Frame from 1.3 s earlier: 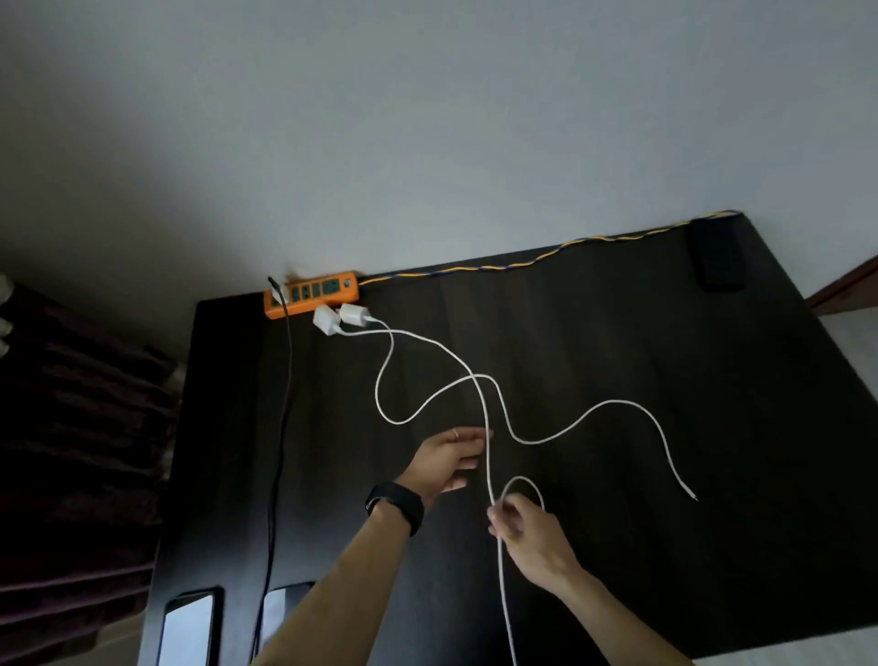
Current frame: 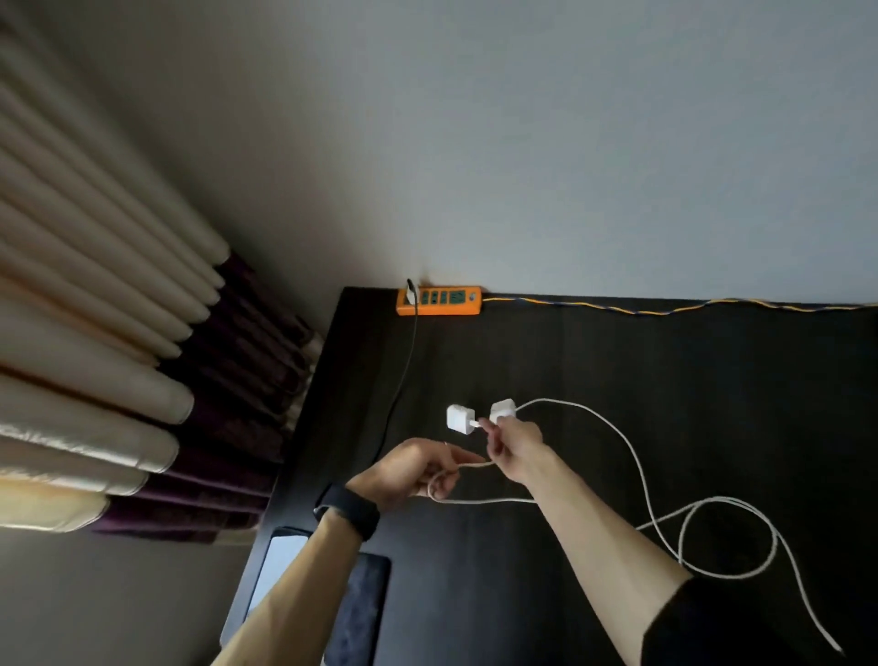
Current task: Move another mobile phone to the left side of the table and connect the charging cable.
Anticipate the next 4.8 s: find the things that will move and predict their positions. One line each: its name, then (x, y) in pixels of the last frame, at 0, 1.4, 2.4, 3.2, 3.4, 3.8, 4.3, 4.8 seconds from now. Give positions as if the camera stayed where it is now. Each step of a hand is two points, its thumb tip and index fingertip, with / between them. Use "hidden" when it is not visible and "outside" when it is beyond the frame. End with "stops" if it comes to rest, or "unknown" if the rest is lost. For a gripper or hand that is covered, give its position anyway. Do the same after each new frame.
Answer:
white charger with cable: (461, 419) (461, 400) (444, 338) (425, 291) (426, 290) (422, 289) (419, 292) (411, 296)
left hand: (449, 469)/(481, 467) (460, 405)/(468, 402) (417, 355)/(408, 343) (389, 370)/(376, 348) stops
right hand: (493, 425)/(486, 422) (503, 458)/(506, 467) (451, 335)/(460, 328) (428, 279)/(433, 283) (432, 277)/(436, 281) (427, 277)/(433, 279) (429, 280)/(436, 281) (422, 281)/(430, 290)

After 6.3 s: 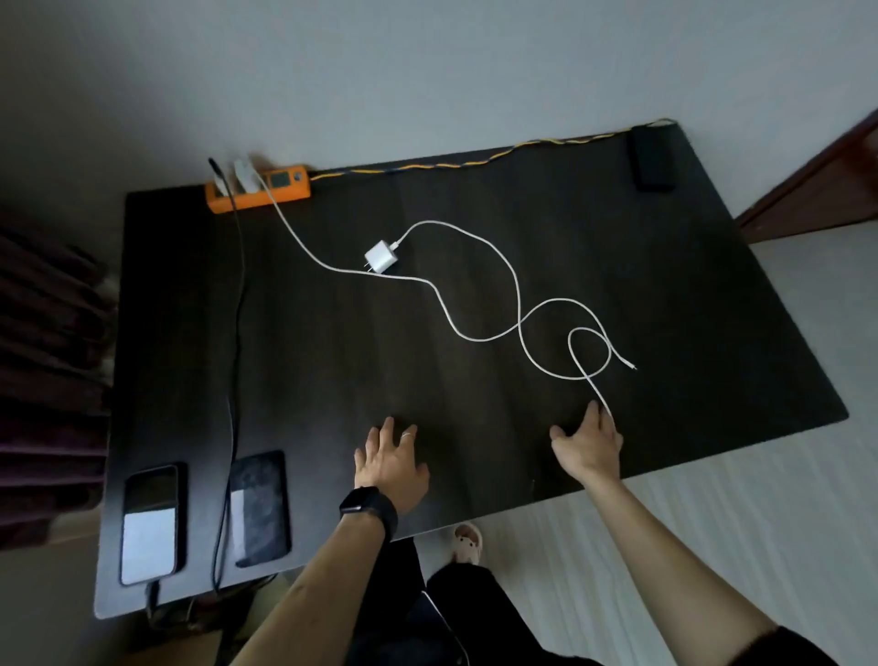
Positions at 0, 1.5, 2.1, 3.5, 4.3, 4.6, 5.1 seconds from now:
white charger with cable: (247, 174) (237, 171) (213, 180) (228, 192) stops
dark blue smudged phone: (259, 507) (259, 507) (252, 493) (359, 440) (367, 450) (368, 453) (359, 454)
left hand: (423, 462)/(412, 421) (326, 445)/(328, 448) (296, 513)/(244, 494) (352, 463)/(365, 451) (359, 478)/(357, 462) (362, 473)/(372, 460) (361, 477)/(360, 449)
right hand: (555, 426)/(595, 405) (479, 313)/(468, 314) (390, 431)/(380, 459) (417, 480)/(433, 506) (425, 498)/(444, 530) (424, 496)/(446, 527) (423, 495)/(442, 522)

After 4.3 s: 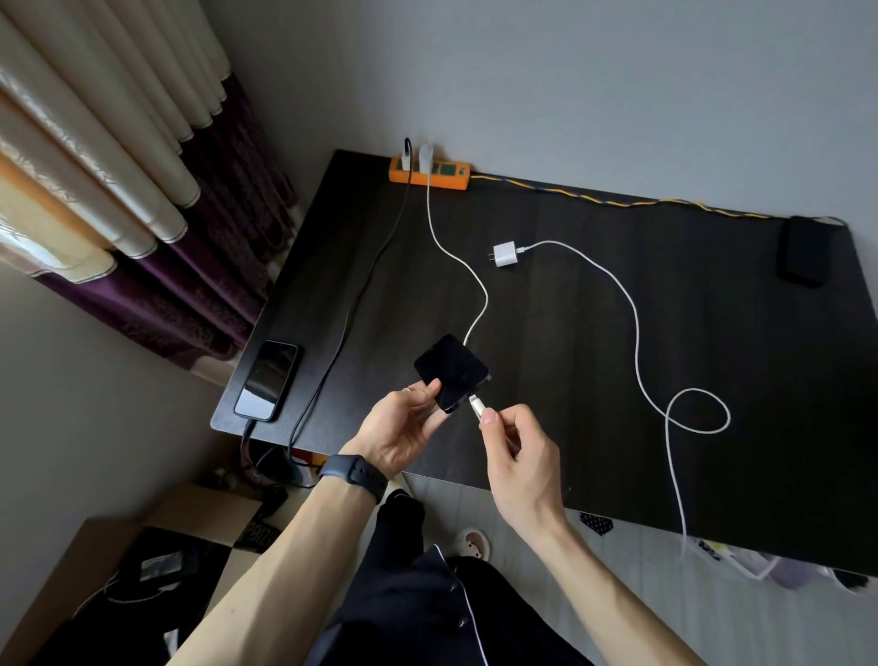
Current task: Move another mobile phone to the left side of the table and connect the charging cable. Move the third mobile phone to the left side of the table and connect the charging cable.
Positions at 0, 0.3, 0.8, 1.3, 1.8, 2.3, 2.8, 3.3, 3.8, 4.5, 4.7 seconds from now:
white charger with cable: (427, 158) (426, 158) (426, 158) (418, 154) (404, 147) (404, 151) (404, 151) (404, 151) (413, 154) (425, 158) (425, 158)
dark blue smudged phone: (451, 371) (453, 371) (446, 368) (395, 372) (352, 421) (353, 401) (335, 397) (324, 395) stops
left hand: (436, 391)/(438, 381) (440, 387)/(451, 383) (439, 389)/(444, 371) (382, 392)/(381, 368) (326, 425)/(331, 407) (271, 416)/(284, 372) (272, 416)/(286, 371) (284, 415)/(285, 371) (284, 419)/(285, 371) (354, 402)/(366, 377) (497, 405)/(503, 371)
right hand: (487, 413)/(493, 442) (486, 414)/(495, 442) (483, 419)/(491, 444) (415, 429)/(423, 454) (361, 448)/(363, 452) (347, 427)/(365, 429) (326, 419)/(361, 391) (394, 416)/(435, 406) (338, 441)/(343, 410) (430, 441)/(440, 404) (558, 464)/(569, 424)

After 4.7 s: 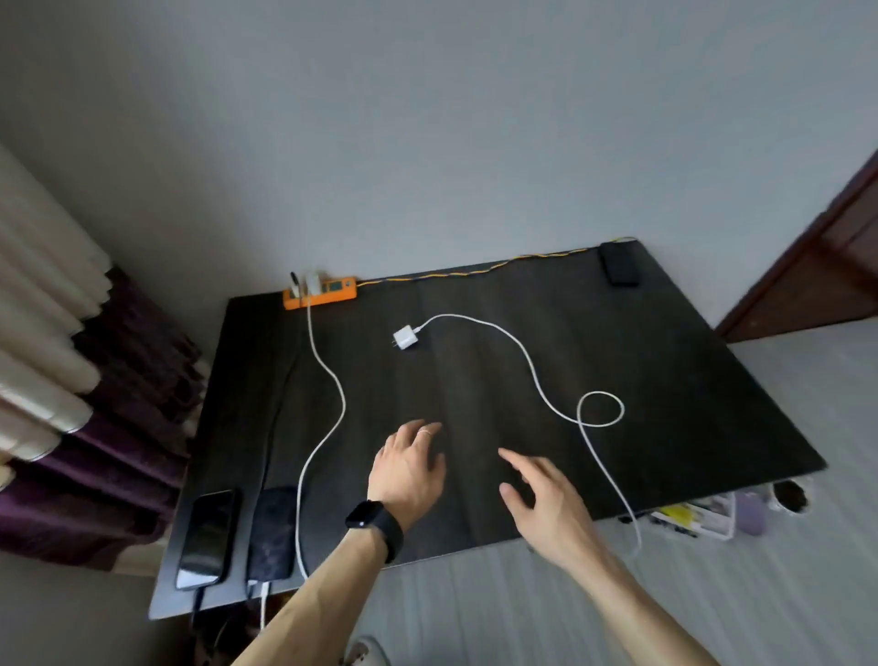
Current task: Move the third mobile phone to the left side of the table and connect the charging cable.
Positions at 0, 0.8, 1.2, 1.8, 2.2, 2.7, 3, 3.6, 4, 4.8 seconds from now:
black phone: (619, 264) (619, 264) (619, 264) (622, 262) (669, 288) (776, 288) (747, 379) (534, 498) (389, 524) (350, 516)
left hand: (439, 458)/(435, 427) (689, 307)/(678, 284) (661, 310)/(649, 286) (648, 281)/(630, 270) (678, 266)/(672, 288) (778, 288)/(778, 300) (802, 430)/(762, 389) (526, 520)/(513, 508) (326, 549)/(310, 531) (285, 567)/(289, 511)
right hand: (504, 487)/(500, 450) (768, 343)/(769, 324) (707, 350)/(715, 334) (696, 358)/(705, 340) (715, 322)/(710, 344) (833, 285)/(774, 306) (768, 379)/(757, 368) (557, 537)/(552, 502) (406, 556)/(412, 515) (366, 549)/(374, 535)

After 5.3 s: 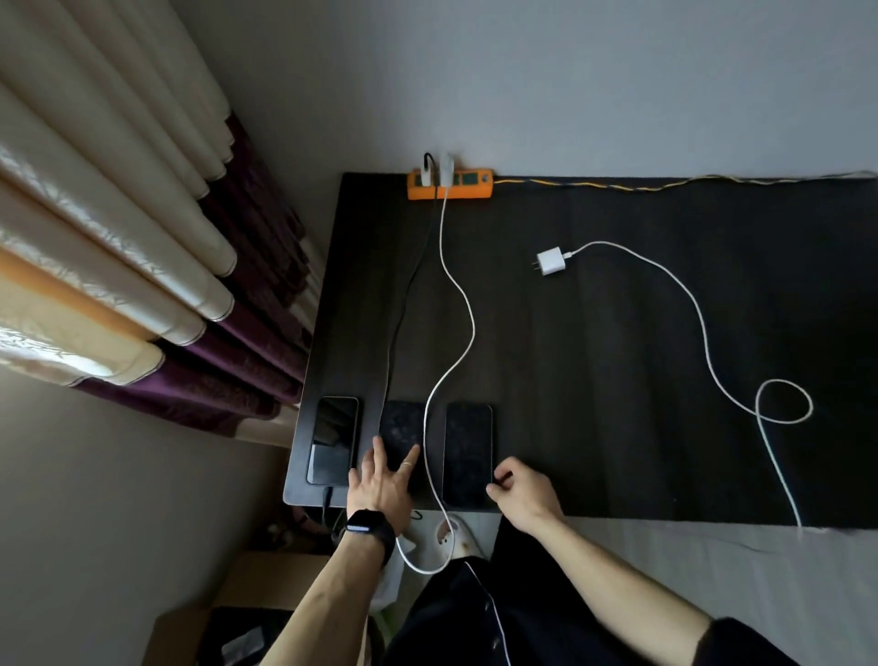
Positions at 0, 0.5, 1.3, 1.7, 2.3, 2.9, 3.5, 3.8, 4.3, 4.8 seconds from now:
white square charger with cable: (550, 261) (550, 261) (550, 261) (538, 257) (497, 199) (478, 167) (470, 172) (464, 175) (469, 155) (468, 167)
left hand: (398, 485)/(415, 438) (502, 354)/(499, 321) (513, 288)/(497, 260) stops
right hand: (487, 485)/(494, 481) (574, 342)/(570, 335) (552, 276)/(566, 245) (538, 253)/(539, 248) (499, 200)/(506, 188) (481, 161)/(482, 149) (470, 166)/(476, 159) (468, 168)/(472, 160) (471, 181)/(467, 149) (529, 298)/(522, 272)

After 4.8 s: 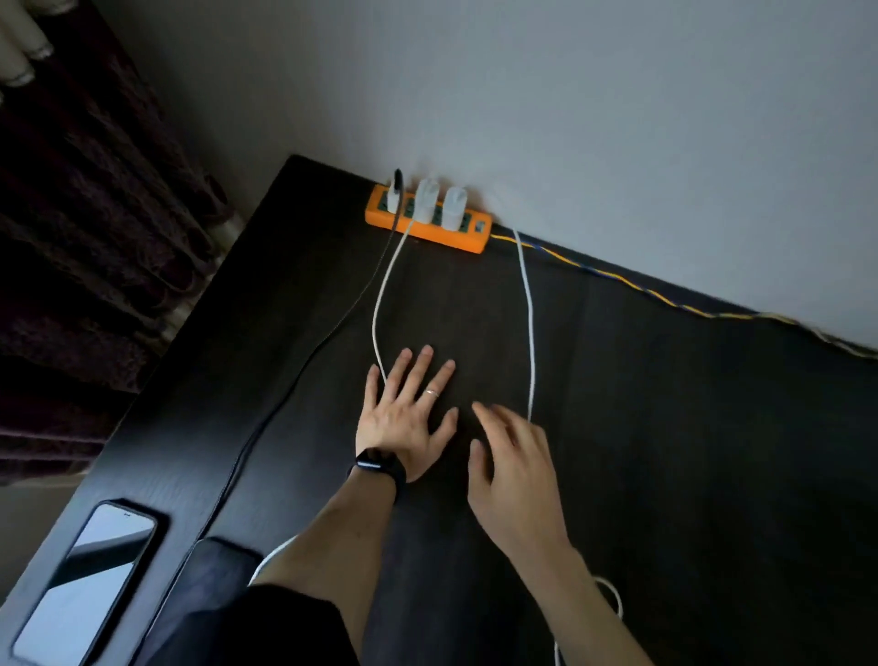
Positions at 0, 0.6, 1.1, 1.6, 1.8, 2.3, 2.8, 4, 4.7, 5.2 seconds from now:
white square charger with cable: (454, 207) (454, 207) (456, 211) (456, 216) (455, 215) (452, 223) (458, 226) (468, 232) (483, 265) (472, 250)
black phone: (291, 603) (291, 603) (308, 605) outside outside outside outside outside outside outside
left hand: (454, 407)/(446, 356) (443, 665)/(447, 593) outside/(299, 600) outside outside outside outside outside outside outside
right hand: (471, 448)/(475, 403) outside outside outside outside outside outside outside unknown

